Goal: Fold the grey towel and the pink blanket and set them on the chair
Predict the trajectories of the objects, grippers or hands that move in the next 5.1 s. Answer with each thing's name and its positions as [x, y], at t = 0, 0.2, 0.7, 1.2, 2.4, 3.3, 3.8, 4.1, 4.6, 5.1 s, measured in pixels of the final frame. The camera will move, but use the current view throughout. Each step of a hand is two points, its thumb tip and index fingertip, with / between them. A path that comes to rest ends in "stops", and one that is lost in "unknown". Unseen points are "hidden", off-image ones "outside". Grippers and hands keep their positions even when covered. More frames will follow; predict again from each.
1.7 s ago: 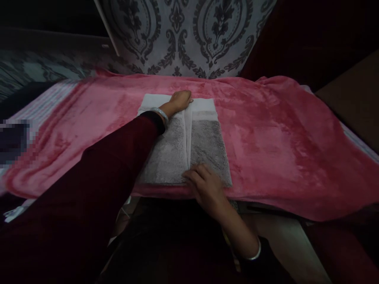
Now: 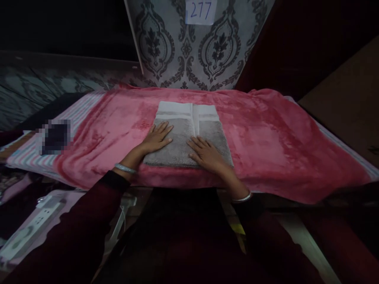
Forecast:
left hand: [171, 139]/[172, 127] [164, 146]/[168, 136] [182, 165]/[188, 157] [183, 160]/[191, 153] [178, 159]/[183, 147] [151, 147]/[150, 140] [152, 149]/[149, 141] [155, 146]/[149, 136] [167, 144]/[164, 132] [184, 154]/[183, 138]
right hand: [189, 154]/[186, 142] [199, 160]/[195, 148] [206, 166]/[201, 151] [204, 159]/[193, 154] [202, 162]/[200, 146] [229, 150]/[225, 145] [224, 152]/[222, 149] [221, 149]/[221, 150] [218, 143]/[219, 141] [215, 136]/[217, 136]

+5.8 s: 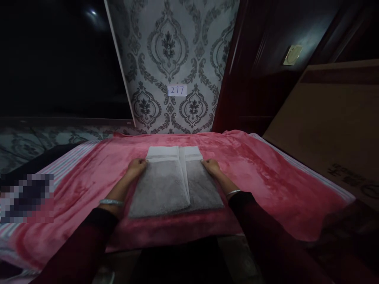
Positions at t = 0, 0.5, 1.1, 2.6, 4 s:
left hand: [149, 161]/[149, 164] [151, 156]/[149, 159] [152, 154]/[149, 160] [150, 187]/[146, 179] [168, 221]/[175, 204]
right hand: [201, 160]/[202, 166] [198, 155]/[200, 157] [198, 152]/[200, 156] [210, 183]/[210, 182] [192, 214]/[183, 202]

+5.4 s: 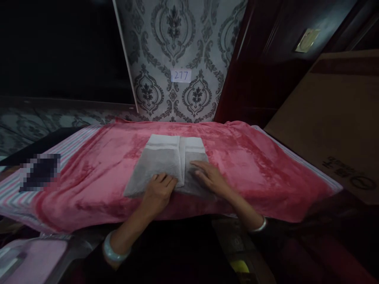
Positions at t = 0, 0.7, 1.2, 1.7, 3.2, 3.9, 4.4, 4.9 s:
grey towel with white striped border: [174, 163] [163, 185] [166, 147] [177, 153] [174, 157] [173, 160] stops
left hand: [171, 184]/[177, 182] [145, 203]/[166, 197] unknown
right hand: [194, 173]/[188, 165] [172, 168]/[167, 163] [185, 163]/[182, 160] unknown

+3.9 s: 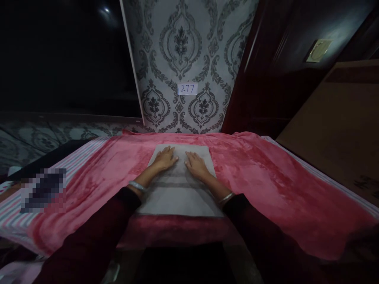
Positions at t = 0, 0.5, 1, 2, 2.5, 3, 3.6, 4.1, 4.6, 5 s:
left hand: [177, 158]/[174, 149] [177, 157]/[173, 150] [169, 169]/[166, 159] [159, 194]/[160, 179] [178, 199]/[181, 181] [183, 204]/[189, 185] [197, 204]/[200, 186] [208, 221]/[218, 198] [211, 223]/[212, 203] [169, 211]/[169, 190]
right hand: [186, 162]/[185, 153] [187, 159]/[187, 153] [184, 159]/[182, 154] [159, 152]/[158, 147] [177, 167]/[172, 161] [181, 151]/[180, 146] [190, 168]/[185, 160] [197, 153]/[194, 148] [195, 153]/[195, 147] [150, 180]/[144, 171]

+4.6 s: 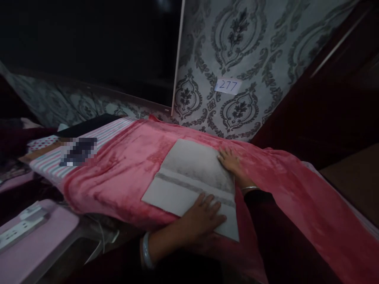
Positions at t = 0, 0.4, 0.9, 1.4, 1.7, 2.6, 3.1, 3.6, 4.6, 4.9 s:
left hand: [219, 238]/[224, 217] [176, 207]/[182, 187] [175, 210]/[182, 189] [174, 207]/[181, 188] [176, 205]/[182, 188] [193, 212]/[201, 196] [214, 235]/[229, 214] [220, 225]/[224, 211] [168, 176]/[170, 165] [192, 184]/[198, 173]
right hand: [216, 156]/[216, 149] [165, 169]/[161, 159] [173, 147]/[173, 142] [170, 162]/[168, 154] [179, 171]/[176, 161] [200, 161]/[197, 152] [216, 158]/[215, 151] [217, 183]/[216, 172] [231, 208]/[233, 194] [203, 191]/[202, 176]

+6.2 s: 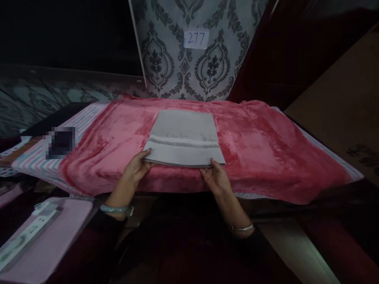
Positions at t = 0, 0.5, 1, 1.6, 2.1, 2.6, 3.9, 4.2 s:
grey towel with white striped border: [185, 136] [184, 135] [184, 134] [170, 142] [157, 153] [156, 153] [177, 144] [176, 144]
left hand: [151, 150]/[152, 145] [168, 155]/[165, 148] [180, 153]/[175, 147] [151, 154]/[145, 145] [127, 165]/[125, 163] [125, 158]/[118, 154] [145, 123]/[137, 118] [158, 123]/[157, 115]
right hand: [209, 158]/[206, 153] [202, 159]/[205, 155] [195, 159]/[195, 159] [223, 151]/[213, 152] [186, 125]/[184, 122] [177, 121]/[181, 122] [206, 132]/[207, 128] [177, 126]/[175, 116]

